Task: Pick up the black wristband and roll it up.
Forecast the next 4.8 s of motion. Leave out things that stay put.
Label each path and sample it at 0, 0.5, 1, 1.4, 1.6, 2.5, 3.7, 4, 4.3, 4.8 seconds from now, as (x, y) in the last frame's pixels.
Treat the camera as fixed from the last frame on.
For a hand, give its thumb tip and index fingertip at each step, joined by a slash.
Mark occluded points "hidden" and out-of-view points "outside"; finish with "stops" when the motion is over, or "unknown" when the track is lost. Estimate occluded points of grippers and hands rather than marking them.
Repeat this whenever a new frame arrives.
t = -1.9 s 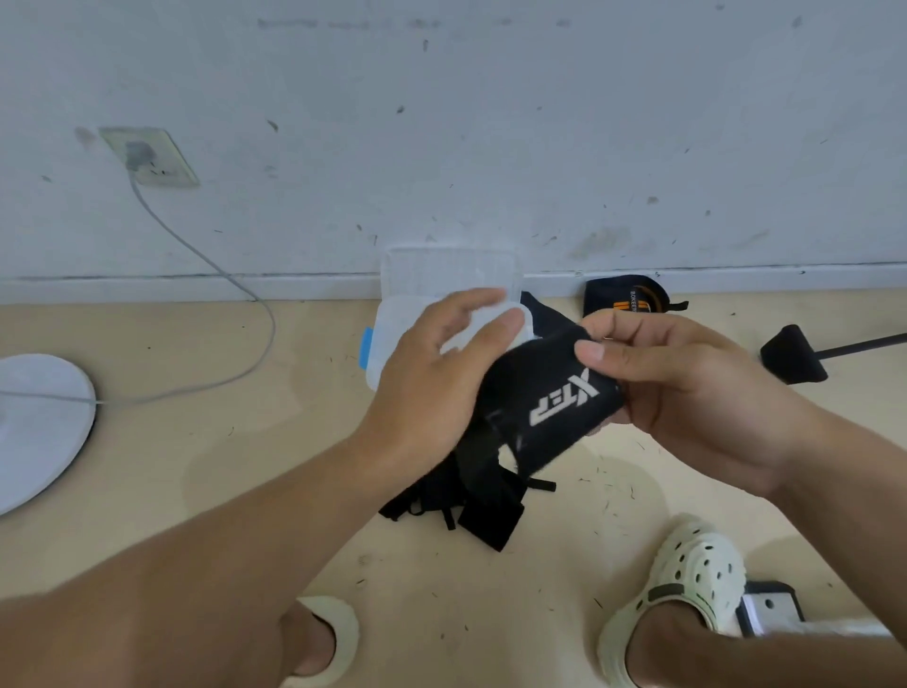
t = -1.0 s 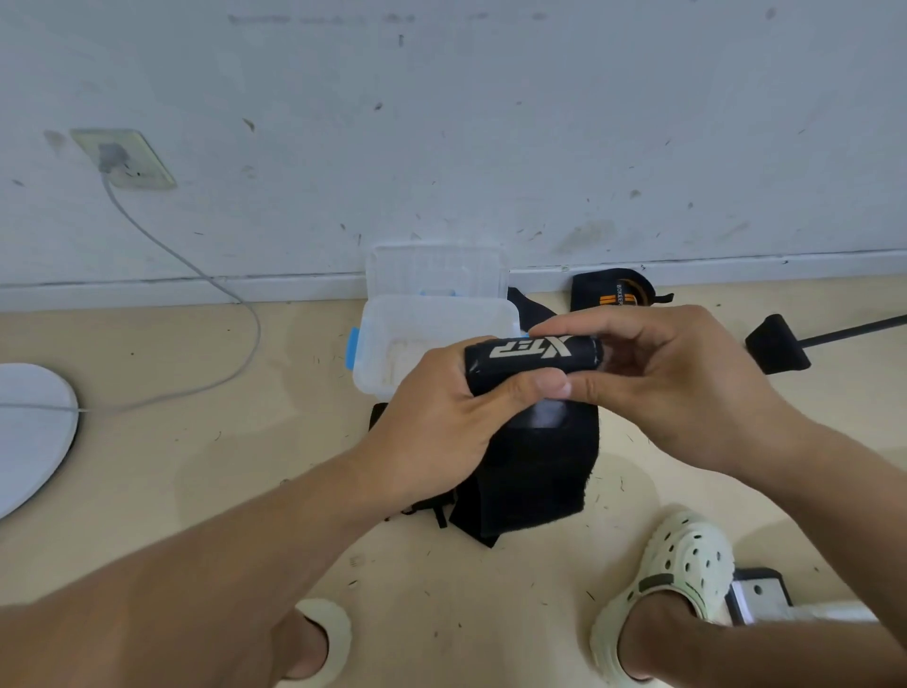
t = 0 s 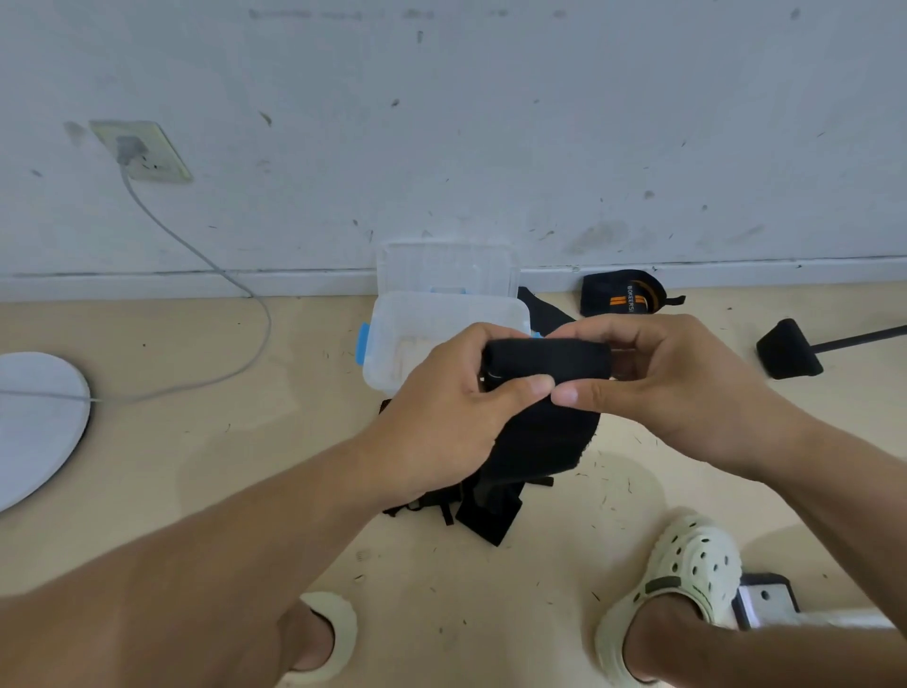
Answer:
black XTEP wristband: (546, 386) (554, 398) (552, 386) (542, 381) (547, 379) (541, 376) (519, 382) (523, 384) (530, 377) (532, 379)
left hand: (549, 370)/(537, 350) (546, 344)/(543, 354) (543, 343)/(542, 339) (540, 339)/(528, 327) (543, 334)/(533, 332) (551, 373)/(534, 355) (535, 342)/(520, 312) (538, 341)/(514, 288) (532, 319)/(528, 323) (529, 337)/(519, 330)
right hand: (565, 398)/(543, 347) (559, 383)/(552, 340) (571, 372)/(567, 360) (575, 373)/(544, 343) (572, 368)/(556, 334) (575, 405)/(547, 344) (550, 386)/(537, 300) (533, 382)/(532, 309) (560, 388)/(546, 332) (549, 365)/(536, 316)

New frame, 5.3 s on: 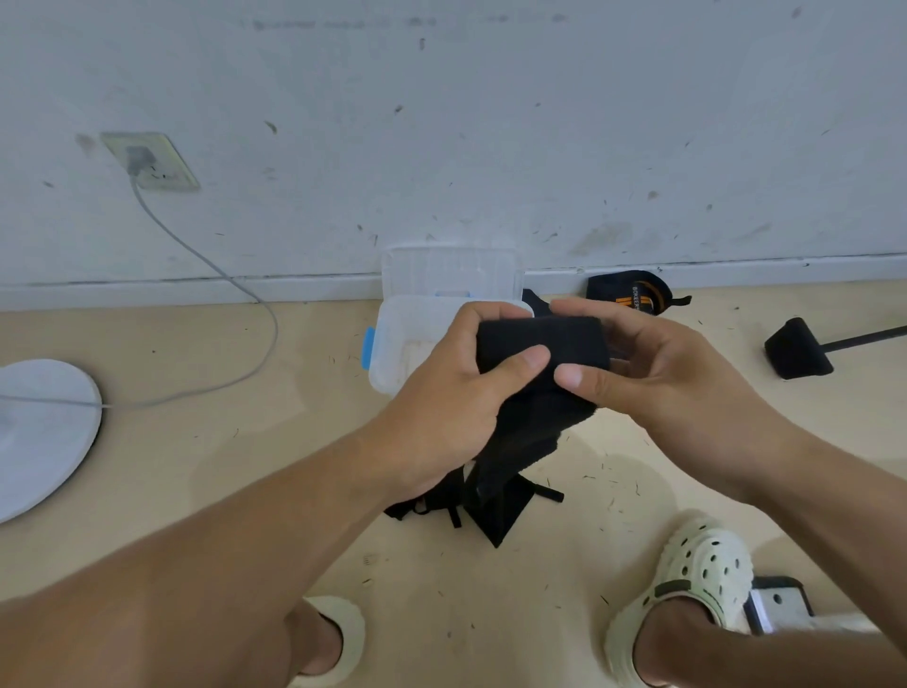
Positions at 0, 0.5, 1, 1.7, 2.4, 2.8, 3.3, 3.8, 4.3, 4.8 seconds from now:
black XTEP wristband: (541, 380) (537, 375) (556, 364) (548, 374) (543, 383) (549, 384) (544, 349) (538, 356) (548, 369) (541, 363)
left hand: (540, 346)/(533, 320) (545, 335)/(536, 325) (568, 364)/(540, 319) (547, 335)/(540, 319) (545, 360)/(536, 332) (561, 341)/(562, 331) (555, 374)/(529, 307) (548, 399)/(522, 311) (548, 335)/(540, 331) (549, 406)/(539, 320)
right hand: (568, 379)/(551, 305) (552, 396)/(549, 333) (584, 372)/(568, 310) (584, 362)/(565, 314) (572, 378)/(544, 319) (578, 387)/(564, 338) (580, 394)/(567, 301) (561, 393)/(548, 312) (559, 390)/(558, 317) (559, 374)/(545, 315)

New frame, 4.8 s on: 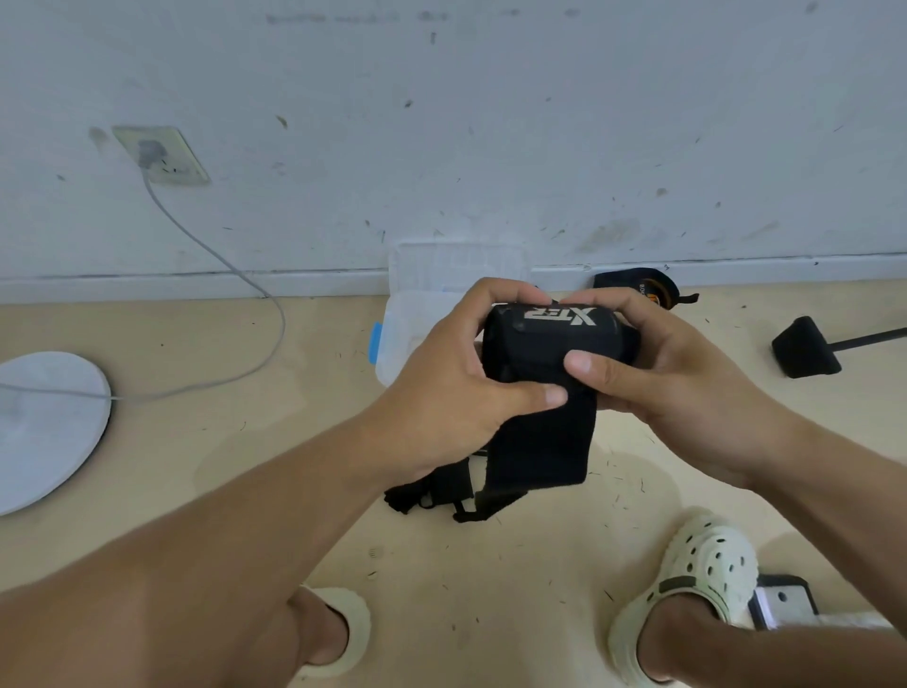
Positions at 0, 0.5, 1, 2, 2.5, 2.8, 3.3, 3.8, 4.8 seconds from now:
black XTEP wristband: (553, 355) (565, 357) (558, 359) (551, 354) (537, 330) (532, 342) (533, 353) (552, 344) (527, 376)
left hand: (561, 398)/(551, 312) (559, 341)/(552, 309) (559, 405)/(559, 306) (575, 387)/(538, 305) (568, 359)/(521, 305) (562, 374)/(519, 298) (547, 335)/(521, 306) (556, 335)/(530, 306) (521, 326)/(504, 317)
right hand: (572, 365)/(556, 307) (568, 390)/(587, 322) (572, 356)/(555, 315) (574, 348)/(553, 310) (555, 382)/(558, 277) (576, 343)/(541, 306) (556, 387)/(556, 304) (562, 379)/(570, 306) (519, 359)/(509, 347)

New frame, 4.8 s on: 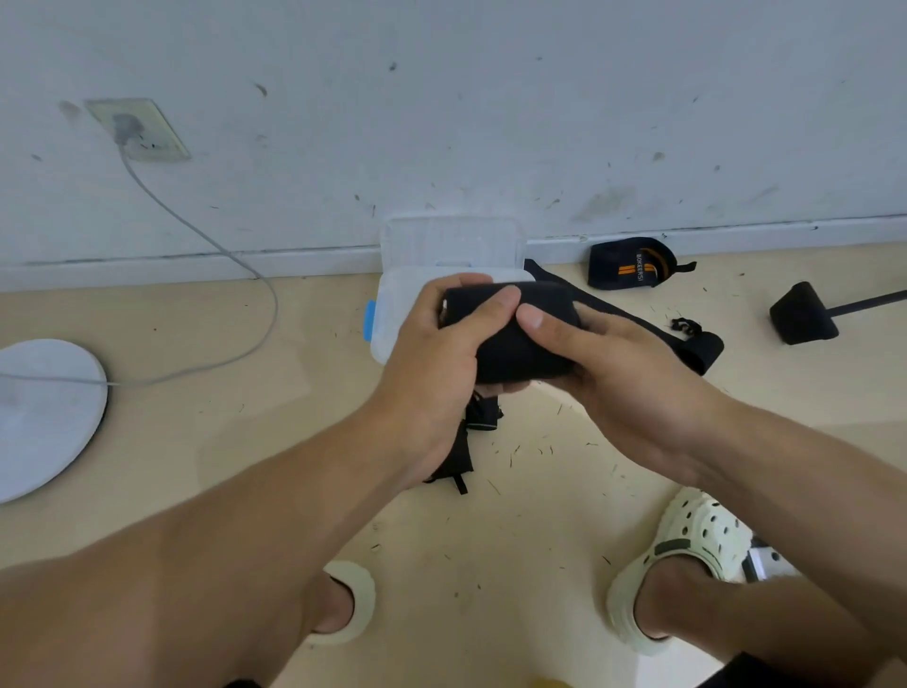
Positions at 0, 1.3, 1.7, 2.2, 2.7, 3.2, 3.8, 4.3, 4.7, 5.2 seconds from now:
black XTEP wristband: (516, 338) (505, 424) (541, 481) (496, 468) (488, 461) stops
plain black wristband strap: (631, 321) (631, 321) (631, 321) (631, 321) (631, 321) (631, 321) (631, 321) (631, 321) (631, 321) (575, 305)
black wristband with orange stripes: (632, 264) (632, 264) (632, 264) (632, 264) (632, 264) (632, 264) (632, 264) (632, 264) (632, 264) (624, 284)
left hand: (512, 292)/(495, 284) (541, 452)/(491, 408) (468, 510)/(429, 443) (455, 506)/(438, 442) (470, 512)/(456, 463) (472, 489)/(461, 450) (574, 383)/(564, 340) (589, 311)/(589, 281) (582, 298)/(582, 271) (569, 295)/(577, 270)
right hand: (510, 324)/(501, 315) (492, 423)/(484, 421) (518, 476)/(531, 465) (479, 460)/(493, 457) (477, 450)/(504, 447) (491, 425)/(514, 425) (575, 347)/(581, 324) (598, 303)/(596, 286) (583, 322)/(603, 277) (566, 316)/(582, 283)

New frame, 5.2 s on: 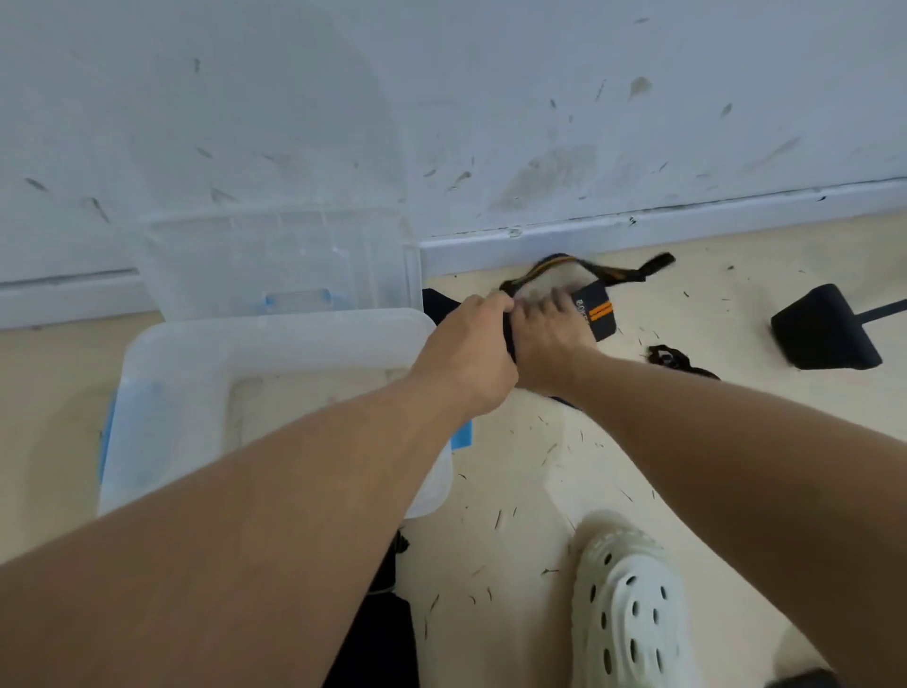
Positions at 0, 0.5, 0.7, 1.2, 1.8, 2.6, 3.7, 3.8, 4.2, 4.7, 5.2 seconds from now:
plain black wristband strap: (510, 340) (595, 323) (692, 285) outside (826, 580) outside outside hidden outside outside outside
black wristband with orange stripes: (581, 301) (634, 310) (770, 256) hidden hidden hidden hidden hidden hidden hidden hidden
left hand: (498, 351)/(510, 300) (527, 334)/(543, 290) (555, 355)/(562, 290) unknown
right hand: (498, 359)/(519, 301) (663, 348)/(648, 322) (808, 329)/(803, 304) unknown

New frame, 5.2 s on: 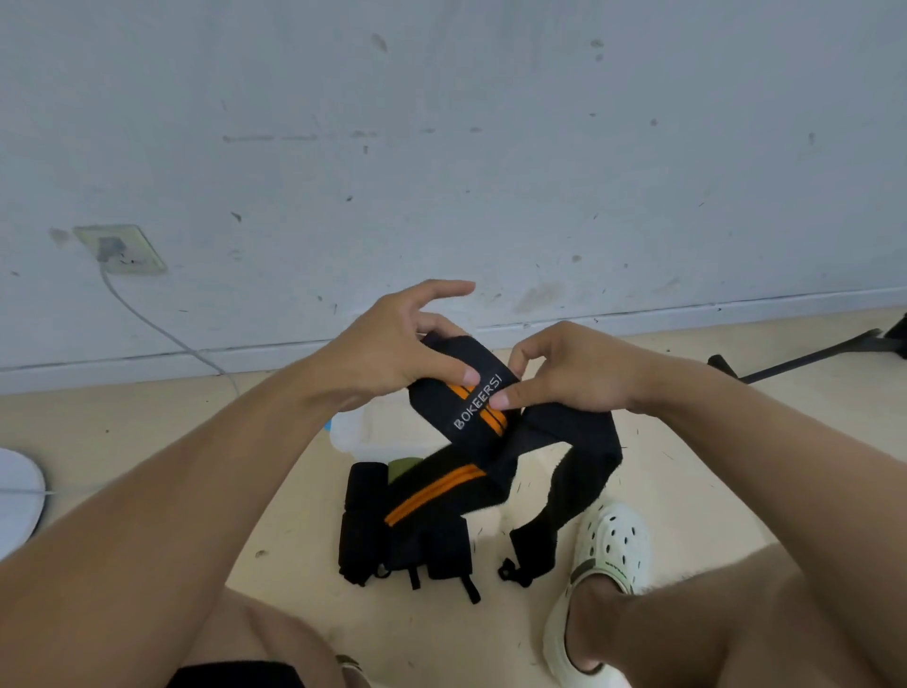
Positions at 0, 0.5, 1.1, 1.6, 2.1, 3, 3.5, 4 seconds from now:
plain black wristband strap: (585, 461) (567, 396) (578, 434) (582, 459) (573, 424) (564, 399) (517, 424) (512, 429)
black wristband with orange stripes: (471, 404) (497, 329) (478, 358) (476, 360) (519, 358) (438, 315) (453, 300) (426, 292)
left hand: (474, 380)/(478, 290) (502, 333)/(498, 325) (459, 275)/(439, 283) (445, 291)/(420, 274) (487, 333)/(502, 351) (409, 303)/(420, 292) (437, 301)/(448, 287) (400, 273)/(394, 246)
right hand: (487, 400)/(505, 393) (509, 295)/(520, 319) (492, 349)/(508, 372) (502, 370)/(526, 389) (540, 286)/(535, 309) (515, 301)/(517, 315) (501, 336)/(512, 339) (497, 386)/(489, 380)

